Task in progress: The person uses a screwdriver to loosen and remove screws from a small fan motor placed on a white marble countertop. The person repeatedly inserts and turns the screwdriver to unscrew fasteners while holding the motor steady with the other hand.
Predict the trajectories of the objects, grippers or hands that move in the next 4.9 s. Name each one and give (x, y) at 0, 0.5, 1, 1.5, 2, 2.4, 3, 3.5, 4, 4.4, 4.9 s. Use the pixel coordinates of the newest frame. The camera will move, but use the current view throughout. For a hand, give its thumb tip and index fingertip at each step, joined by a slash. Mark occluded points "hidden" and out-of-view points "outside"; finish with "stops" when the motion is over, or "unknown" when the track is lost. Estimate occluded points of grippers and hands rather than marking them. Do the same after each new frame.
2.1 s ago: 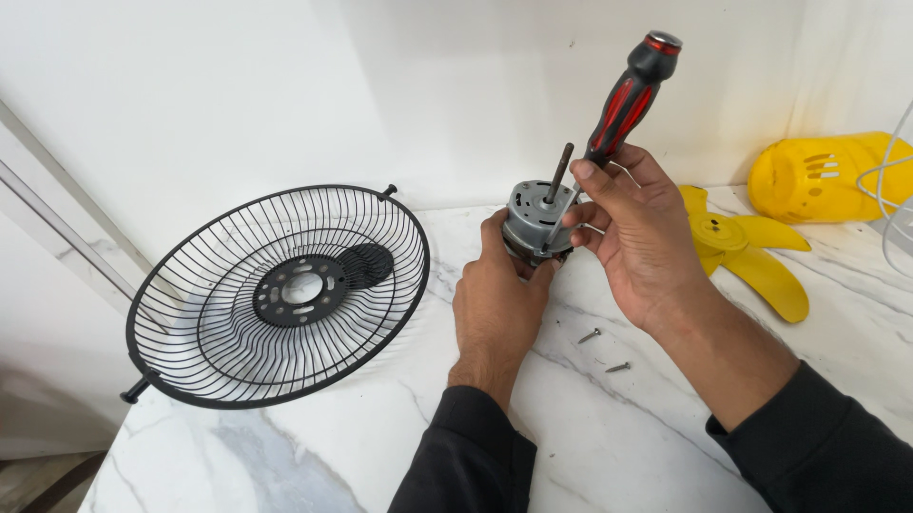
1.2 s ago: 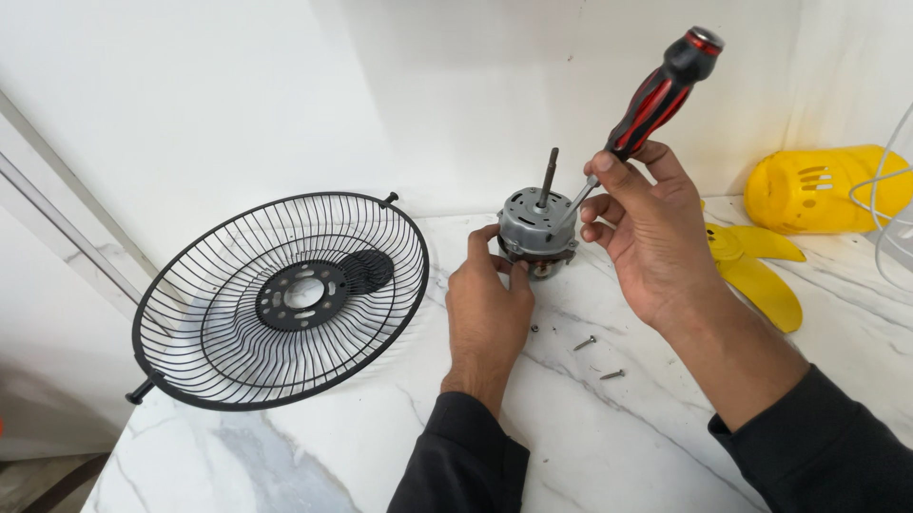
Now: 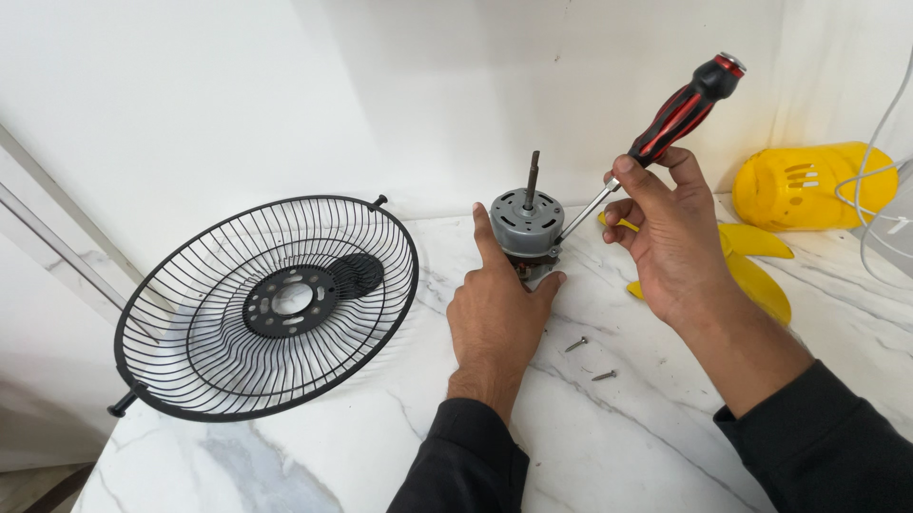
red and black screwdriver: (660, 135) (644, 140) (655, 140) (648, 143) (593, 172) (637, 125) (590, 128) stops
left hand: (559, 282)/(468, 212) (528, 266)/(464, 213) (530, 259)/(456, 222) (547, 258)/(508, 258) (543, 256)/(509, 256) (544, 257)/(515, 261) stops
right hand: (622, 166)/(641, 162) (609, 173)/(626, 168) (617, 169)/(634, 168) (610, 176)/(626, 171) (574, 212)/(587, 193) (608, 167)/(614, 159) (561, 167)/(565, 156) (555, 175)/(563, 166) (556, 174)/(557, 164) (555, 177)/(565, 161) (558, 174)/(568, 163)

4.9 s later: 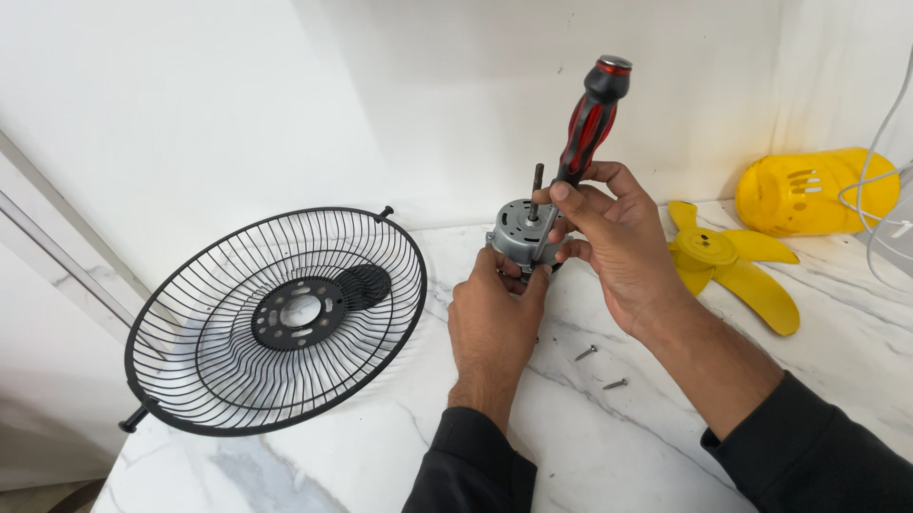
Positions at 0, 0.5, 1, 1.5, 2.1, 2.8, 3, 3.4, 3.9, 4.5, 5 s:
red and black screwdriver: (582, 145) (567, 144) (570, 144) (583, 148) (569, 143) (573, 143) (587, 150) (578, 142) (579, 141) (579, 143) (565, 155)

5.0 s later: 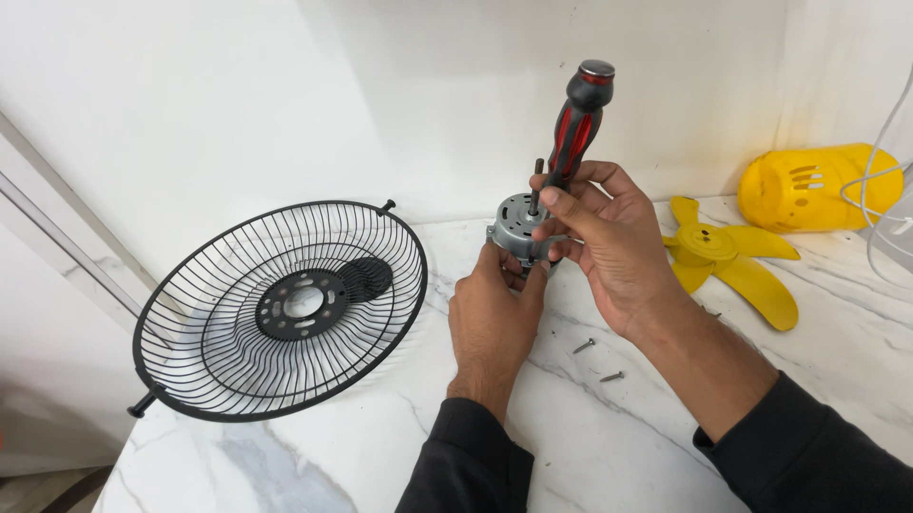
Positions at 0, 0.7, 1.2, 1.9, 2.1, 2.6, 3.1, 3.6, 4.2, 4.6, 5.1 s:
red and black screwdriver: (568, 151) (577, 144) (587, 139) (585, 141) (582, 137) (586, 133) (591, 145) (598, 138) (593, 142) (597, 137) (608, 137)
right hand: (548, 193)/(561, 173) (553, 191)/(565, 176) (562, 183)/(566, 167) (560, 189)/(566, 170) (561, 189)/(562, 173) (571, 183)/(577, 167) (554, 192)/(565, 175) (565, 184)/(574, 171) (557, 185)/(574, 172) (568, 181)/(578, 167) (579, 173)/(584, 164)

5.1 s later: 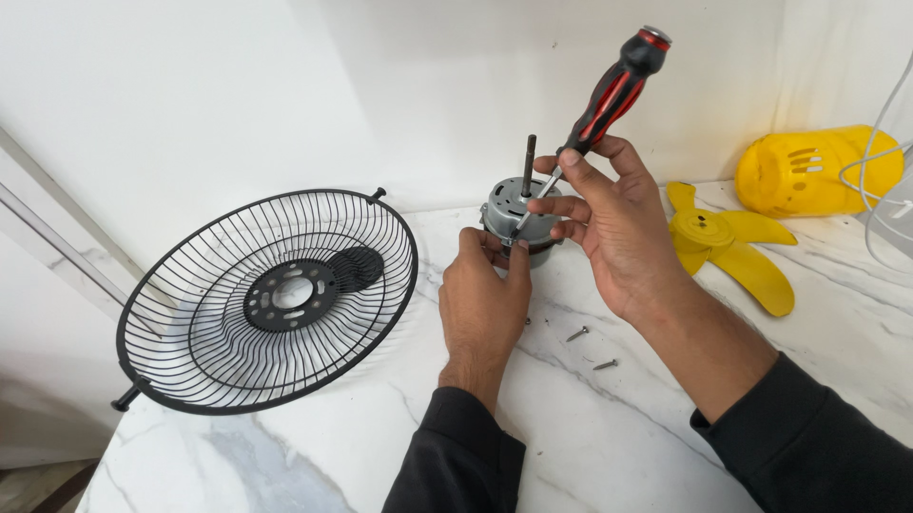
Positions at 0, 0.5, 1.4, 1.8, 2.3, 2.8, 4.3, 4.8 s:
red and black screwdriver: (598, 120) (601, 172) (595, 199) (584, 202) (588, 201) (586, 200) (631, 124) (632, 113)
long dark motor bolt: (508, 241) (507, 228) hidden hidden hidden (532, 334) stops
left hand: (521, 246)/(500, 255) (510, 240)/(499, 242) (491, 230)/(487, 238) (514, 222)/(502, 224) (588, 340)/(579, 336) (556, 282)/(539, 288) (552, 261)/(486, 224) (536, 233)/(472, 203)
right hand: (568, 157)/(573, 148) (606, 177)/(590, 189) (601, 192)/(580, 210) (592, 194)/(570, 210) (594, 193)/(574, 212) (596, 192)/(571, 203) (622, 144)/(609, 154) (619, 137)/(609, 145)

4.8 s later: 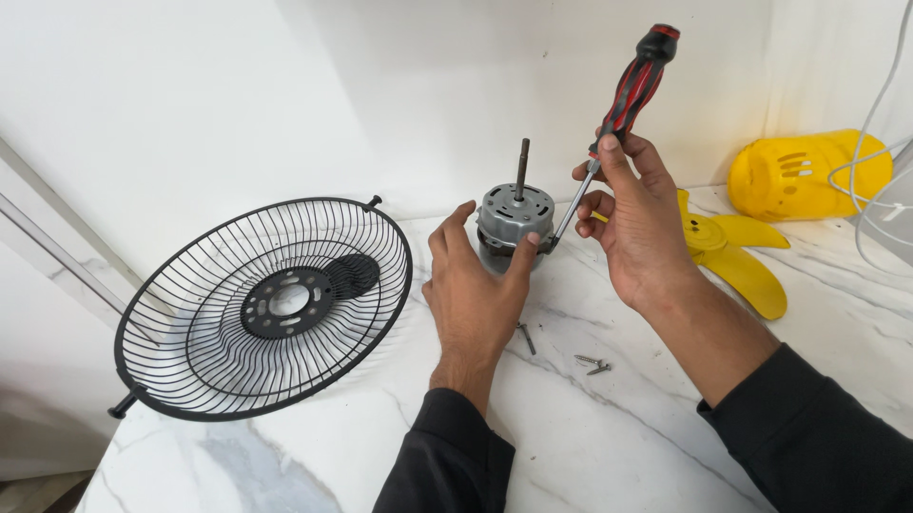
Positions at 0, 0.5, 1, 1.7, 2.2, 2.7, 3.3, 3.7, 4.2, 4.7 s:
red and black screwdriver: (622, 115) (592, 87) (558, 80) (549, 81) (549, 86) (556, 83) (548, 86) (565, 87) (574, 82) (558, 81)
left hand: (529, 235)/(465, 207) (516, 230)/(499, 208) (515, 232)/(500, 211) (502, 227)/(498, 217) (499, 225)/(494, 219) (512, 221)/(503, 219) (517, 233)/(512, 228) (523, 232)/(510, 227) (520, 231)/(515, 226) (520, 227)/(514, 219)
right hand: (609, 139)/(600, 148) (574, 115)/(568, 122) (538, 114)/(538, 117) (527, 121)/(530, 123) (524, 125)/(529, 126) (530, 124)/(548, 117) (541, 121)/(548, 118) (542, 124)/(554, 122) (547, 122)/(559, 121) (546, 123)/(553, 112)

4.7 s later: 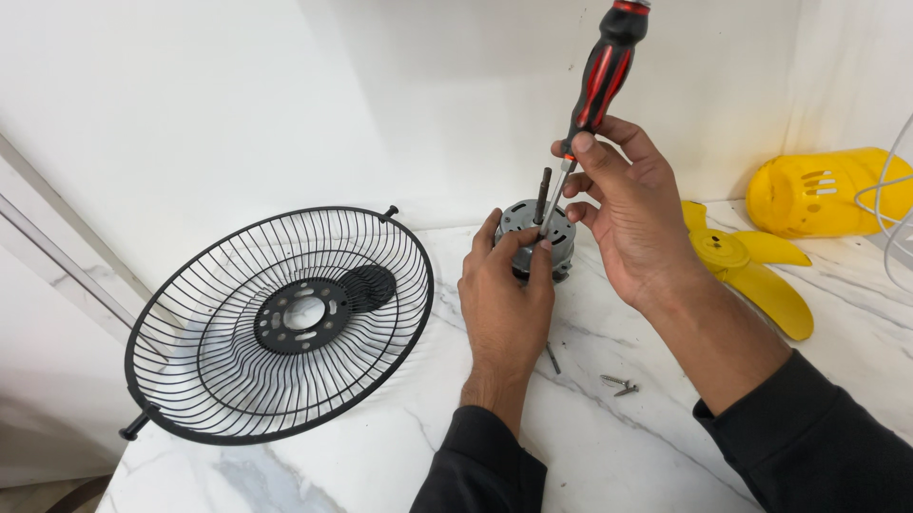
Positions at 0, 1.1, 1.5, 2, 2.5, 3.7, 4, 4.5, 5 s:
red and black screwdriver: (593, 100) (606, 105) (588, 102) (563, 111) (616, 108) (596, 102) (593, 102) (585, 107) (584, 109)
right hand: (582, 142)/(585, 131) (581, 137)/(589, 136) (584, 140)/(579, 131) (567, 146)/(577, 135) (574, 145)/(589, 141) (580, 138)/(580, 141) (580, 142)/(587, 128) (572, 144)/(571, 143) (573, 146)/(577, 134)

